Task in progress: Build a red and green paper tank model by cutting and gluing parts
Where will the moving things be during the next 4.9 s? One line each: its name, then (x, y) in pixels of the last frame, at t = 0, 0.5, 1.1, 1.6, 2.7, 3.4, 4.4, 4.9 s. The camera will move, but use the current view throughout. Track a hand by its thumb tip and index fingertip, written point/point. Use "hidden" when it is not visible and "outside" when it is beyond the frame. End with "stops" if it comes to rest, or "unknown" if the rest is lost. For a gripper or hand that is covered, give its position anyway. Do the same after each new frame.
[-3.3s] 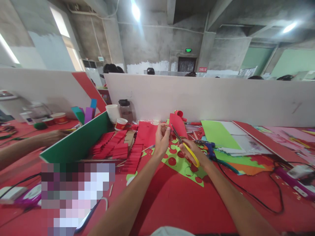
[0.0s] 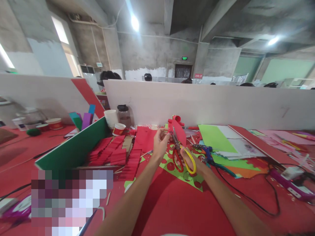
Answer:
scissors with yellow and red handles: (180, 151) (184, 151) (189, 151) (184, 151) (182, 149) (181, 149) (181, 151) (184, 152)
red paper sheet: (179, 132) (173, 136) (176, 137) (180, 133) (181, 133) (180, 131) (179, 133) (182, 134)

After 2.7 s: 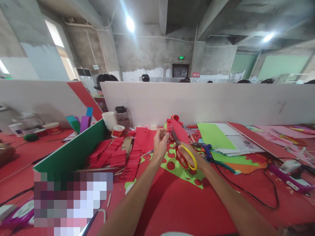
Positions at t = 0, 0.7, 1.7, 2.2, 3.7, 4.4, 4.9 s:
right hand: (179, 148)/(176, 154) (178, 147)/(176, 153) (176, 150)/(175, 153) (180, 152)/(178, 148) (179, 150)/(175, 150) stops

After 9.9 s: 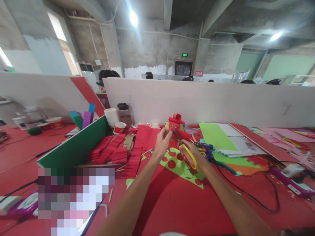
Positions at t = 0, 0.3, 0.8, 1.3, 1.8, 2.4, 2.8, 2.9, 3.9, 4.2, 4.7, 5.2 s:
red paper sheet: (180, 140) (179, 140) (176, 142) (174, 141) (174, 142) (174, 142) (174, 141) (175, 142) (175, 142) (175, 142) (176, 141) (180, 139)

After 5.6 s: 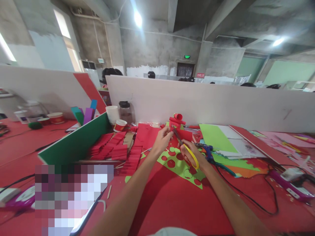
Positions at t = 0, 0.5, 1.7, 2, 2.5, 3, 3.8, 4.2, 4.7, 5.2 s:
scissors with yellow and red handles: (184, 147) (184, 147) (187, 142) (193, 139) (193, 139) (210, 135) (193, 139) (192, 138) (185, 145) (183, 147)
red paper sheet: (183, 137) (183, 137) (179, 143) (181, 145) (181, 146) (179, 154) (175, 169) stops
small red paper cutout: hidden hidden hidden hidden hidden (169, 131) (181, 139) (181, 138) (172, 132) (173, 134)
left hand: (173, 133)/(171, 135) (174, 133)/(171, 136) (177, 137)/(177, 139) (182, 144)/(180, 147) (181, 143)/(180, 146) (171, 129)/(175, 134) (183, 140)/(180, 142) (182, 139)/(179, 142) (172, 131)/(171, 134) (172, 132)/(171, 135)
right hand: (180, 147)/(179, 150) (178, 148)/(179, 150) (180, 144)/(182, 144) (184, 142)/(186, 137) (184, 144)/(187, 138) (197, 138)/(202, 133) (185, 141)/(189, 137) (184, 141)/(187, 136) (179, 147)/(179, 145) (178, 147)/(177, 148)

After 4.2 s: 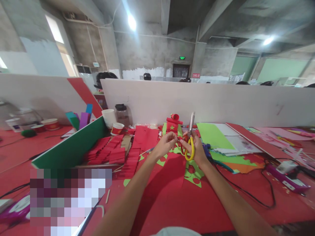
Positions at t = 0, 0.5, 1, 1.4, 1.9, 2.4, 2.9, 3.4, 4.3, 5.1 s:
scissors with yellow and red handles: (189, 138) (182, 144) (180, 147) stops
small red paper cutout: (178, 138) (169, 132) (170, 134) stops
left hand: (179, 139)/(176, 142) (169, 132)/(168, 134) (169, 133)/(168, 135) stops
right hand: (181, 141)/(184, 136) (177, 147)/(176, 145) (175, 147)/(174, 148) stops

